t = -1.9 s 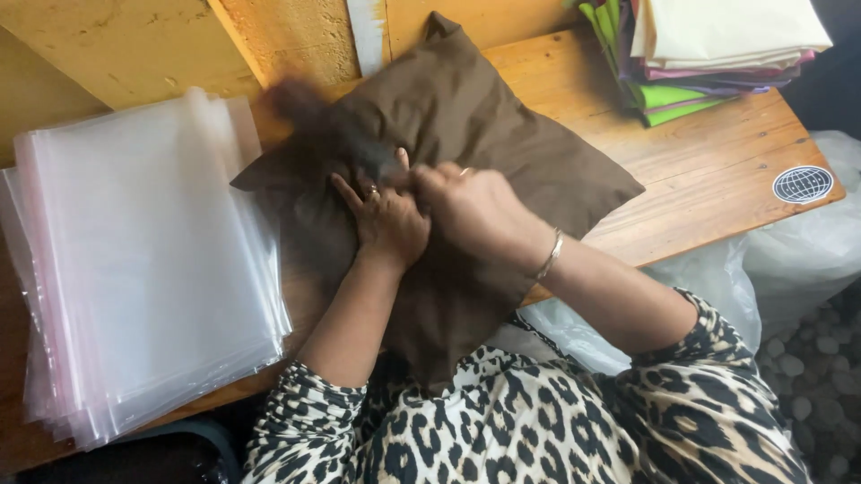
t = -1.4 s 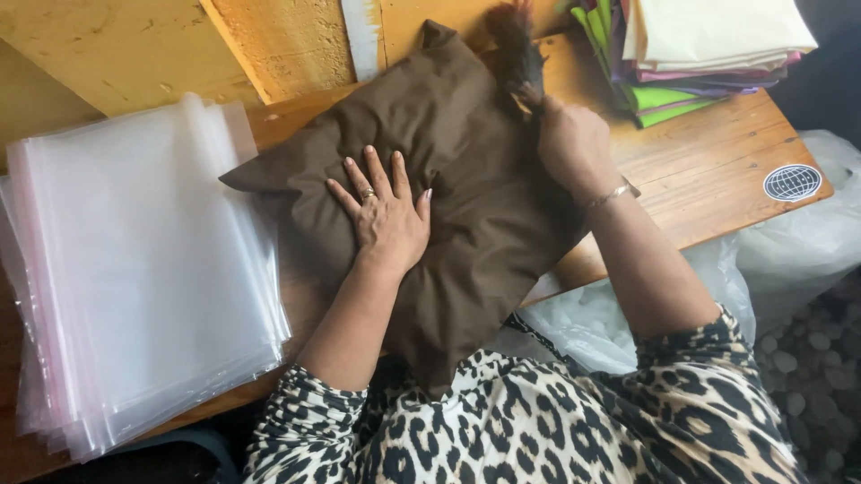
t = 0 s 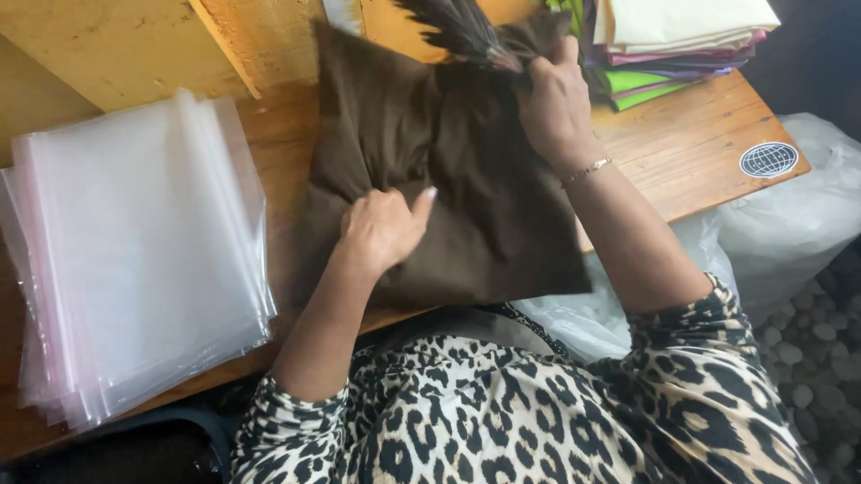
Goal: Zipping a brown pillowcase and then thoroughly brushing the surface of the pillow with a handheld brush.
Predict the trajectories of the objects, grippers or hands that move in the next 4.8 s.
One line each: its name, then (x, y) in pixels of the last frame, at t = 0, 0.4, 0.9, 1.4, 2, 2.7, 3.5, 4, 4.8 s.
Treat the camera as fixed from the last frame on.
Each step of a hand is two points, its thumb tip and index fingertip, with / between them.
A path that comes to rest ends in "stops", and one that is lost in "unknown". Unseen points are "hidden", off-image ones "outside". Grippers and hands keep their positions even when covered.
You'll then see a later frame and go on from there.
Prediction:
brown pillow: (444, 168) (436, 192) (436, 192) (436, 192) (436, 192) (420, 191) (416, 207) (412, 193) (412, 193)
dark feather duster brush: (484, 47) (401, 158) (500, 72) (542, 80) (498, 105) (502, 167) (402, 187) (424, 109) (394, 146)
left hand: (432, 190)/(395, 216) (423, 167)/(374, 126) (427, 182)/(395, 143) (428, 181)/(393, 144) (426, 183)/(390, 144) (400, 110)/(402, 122) (429, 239)/(403, 203) (439, 156)/(380, 102) (418, 157)/(360, 112)
right hand: (527, 83)/(539, 88) (446, 204)/(441, 187) (526, 129)/(530, 122) (559, 124)/(551, 113) (539, 152)/(525, 119) (515, 240)/(521, 203) (468, 227)/(442, 199) (457, 166)/(453, 131) (454, 192)/(427, 162)

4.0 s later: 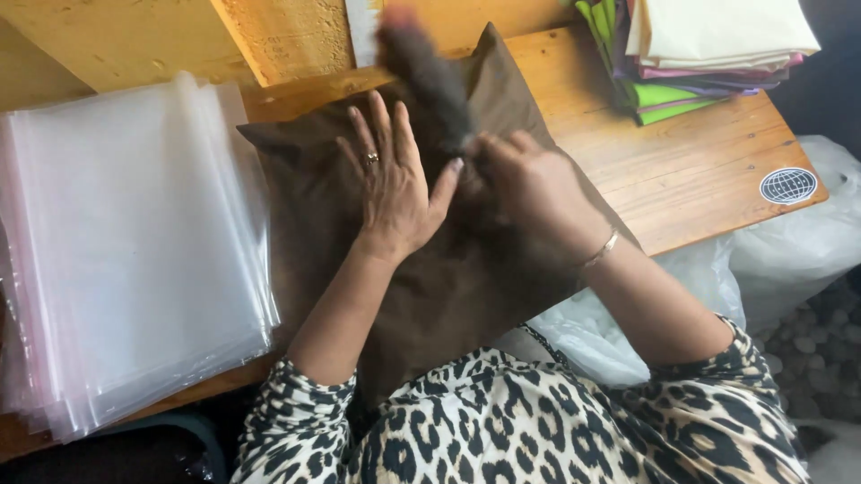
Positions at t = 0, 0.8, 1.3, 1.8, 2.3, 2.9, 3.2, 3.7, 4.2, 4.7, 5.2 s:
brown pillow: (430, 219) (430, 219) (430, 219) (430, 219) (430, 219) (429, 207) (459, 196) (445, 208) stops
dark feather duster brush: (447, 114) (411, 151) (480, 84) (553, 81) (546, 123) (558, 158) (536, 57) (418, 168) (501, 95) (583, 111) (497, 146)
left hand: (459, 166)/(400, 106) (436, 164)/(375, 112) (442, 167)/(387, 108) (450, 167)/(411, 123) (427, 169)/(392, 128) (398, 141)/(389, 149) (413, 152)/(389, 187) (425, 171)/(382, 130) (432, 185)/(400, 143) (429, 184)/(394, 146) (426, 184)/(389, 148)
right hand: (477, 177)/(476, 140) (472, 204)/(445, 170) (495, 130)/(502, 121) (564, 115)/(568, 120) (578, 175)/(573, 162) (583, 209)/(592, 202) (569, 97)/(577, 95) (469, 213)/(465, 205) (527, 149)/(533, 144) (587, 147)/(590, 146) (531, 199)/(529, 186)

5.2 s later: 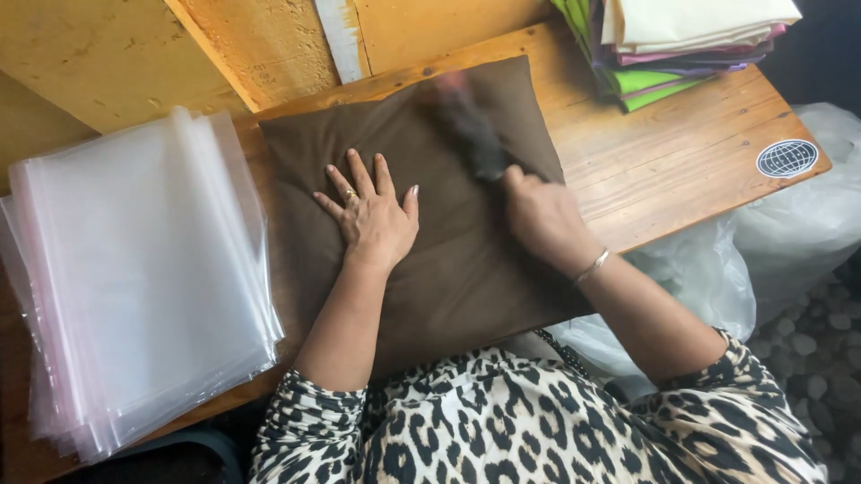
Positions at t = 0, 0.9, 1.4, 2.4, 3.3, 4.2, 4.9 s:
brown pillow: (428, 212) (428, 207) (433, 212) (433, 212) (408, 196) (466, 192) (468, 194)
dark feather duster brush: (482, 151) (458, 55) (381, 180) (536, 124) (416, 51) (435, 149) (478, 128)
left hand: (413, 193)/(375, 162) (366, 166)/(355, 172) (387, 179)/(345, 153) (402, 201)/(365, 173) (488, 264)/(489, 243) (427, 216)/(384, 198) (425, 161)/(368, 125)
right hand: (520, 200)/(516, 187) (524, 99)/(517, 97) (431, 240)/(414, 213) (547, 168)/(545, 148) (463, 77)/(454, 69) (478, 204)/(472, 190) (480, 206)/(499, 162)

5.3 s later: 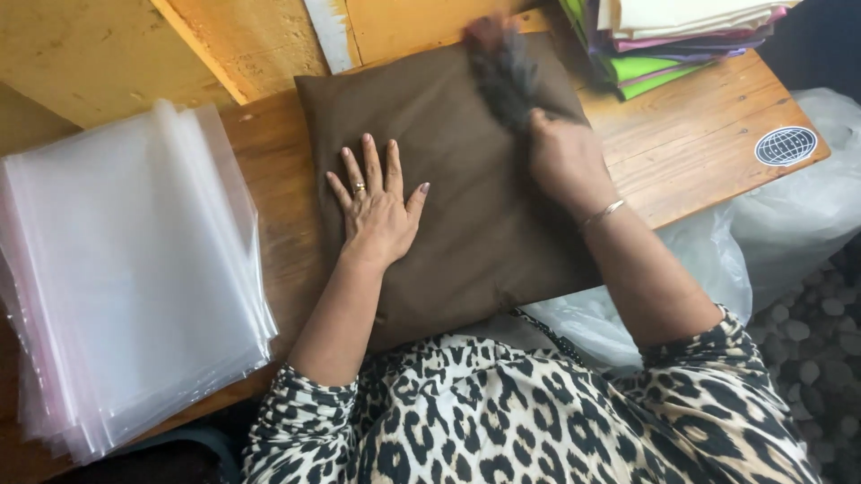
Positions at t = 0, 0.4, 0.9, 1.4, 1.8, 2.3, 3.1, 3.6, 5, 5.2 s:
dark feather duster brush: (517, 101) (406, 170) (577, 99) (517, 143) (477, 105) (555, 83) (589, 104) (531, 71) (424, 172) (409, 174)
left hand: (427, 187)/(390, 148) (403, 180)/(354, 131) (425, 183)/(374, 139) (425, 184)/(379, 146) (421, 182)/(372, 144) (420, 182)/(376, 151) (396, 180)/(347, 150) (394, 153)/(362, 147) (457, 255)/(430, 198) (441, 226)/(409, 199)
right hand: (538, 139)/(537, 126) (449, 225)/(431, 186) (585, 146)/(589, 136) (549, 192)/(542, 158) (511, 163)/(502, 128) (562, 106)/(567, 116) (599, 140)/(599, 130) (543, 112)/(540, 102) (484, 201)/(472, 179) (455, 189)/(439, 179)

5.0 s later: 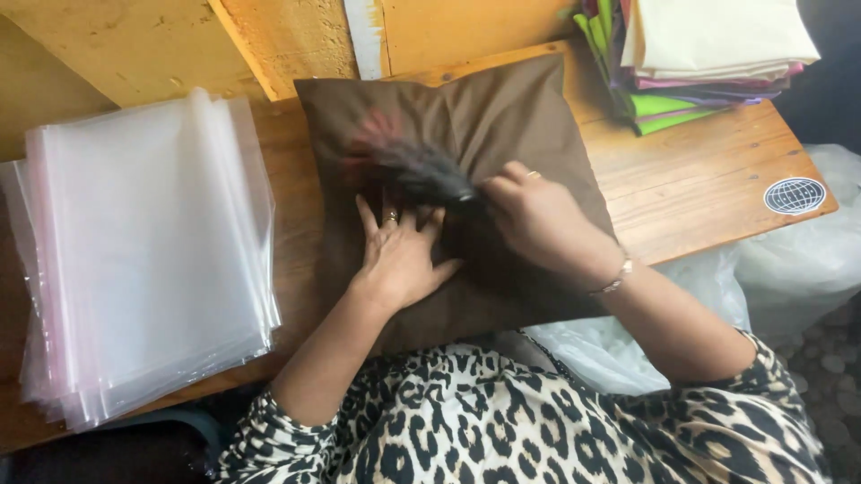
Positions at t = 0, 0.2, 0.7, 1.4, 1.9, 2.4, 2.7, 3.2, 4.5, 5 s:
brown pillow: (460, 202) (460, 202) (460, 202) (486, 187) (466, 185) stops
dark feather duster brush: (441, 181) (426, 183) (431, 146) (567, 146) (437, 190) (483, 70) (399, 145) (413, 171) (528, 142) (595, 140)
left hand: (465, 266)/(444, 208) (452, 236)/(423, 207) (463, 248)/(433, 190) (441, 242)/(431, 189) (461, 208)/(434, 211) (456, 198)/(409, 139) (445, 204)/(381, 135) (446, 202)/(382, 134) (443, 180)/(387, 141) (443, 179)/(395, 147)
right hand: (497, 216)/(487, 194) (470, 202)/(455, 191) (469, 176)/(464, 164) (576, 186)/(585, 186) (481, 240)/(479, 197) (513, 93)/(506, 95) (430, 167)/(432, 168) (451, 204)/(450, 199) (544, 190)/(537, 168) (593, 170)/(606, 169)

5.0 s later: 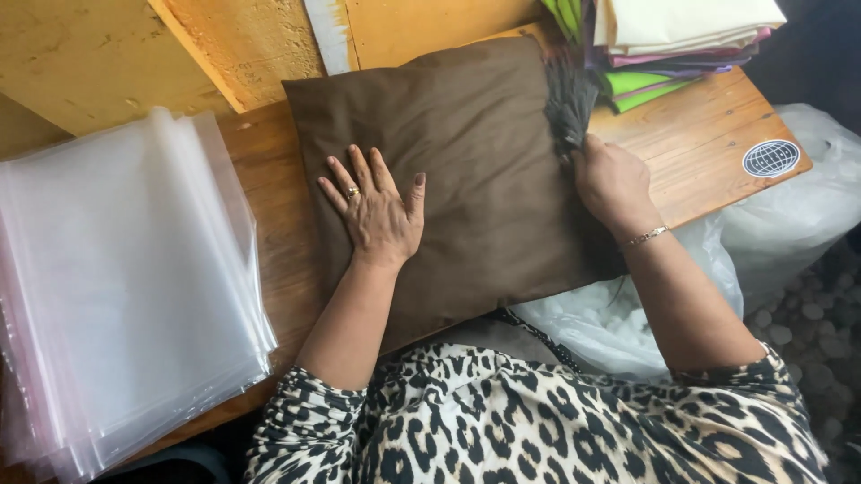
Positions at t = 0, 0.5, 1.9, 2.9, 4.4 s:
dark feather duster brush: (572, 124) (589, 152) (471, 114) (497, 135) (537, 172)
left hand: (424, 180)/(371, 152) (420, 177)/(372, 153) (389, 192)/(328, 138) (400, 174)/(357, 157) (371, 181)/(359, 186)
right hand: (572, 155)/(585, 152) (609, 232)/(618, 217) (505, 149)/(506, 142) (557, 183)/(547, 163) (589, 234)/(577, 208)

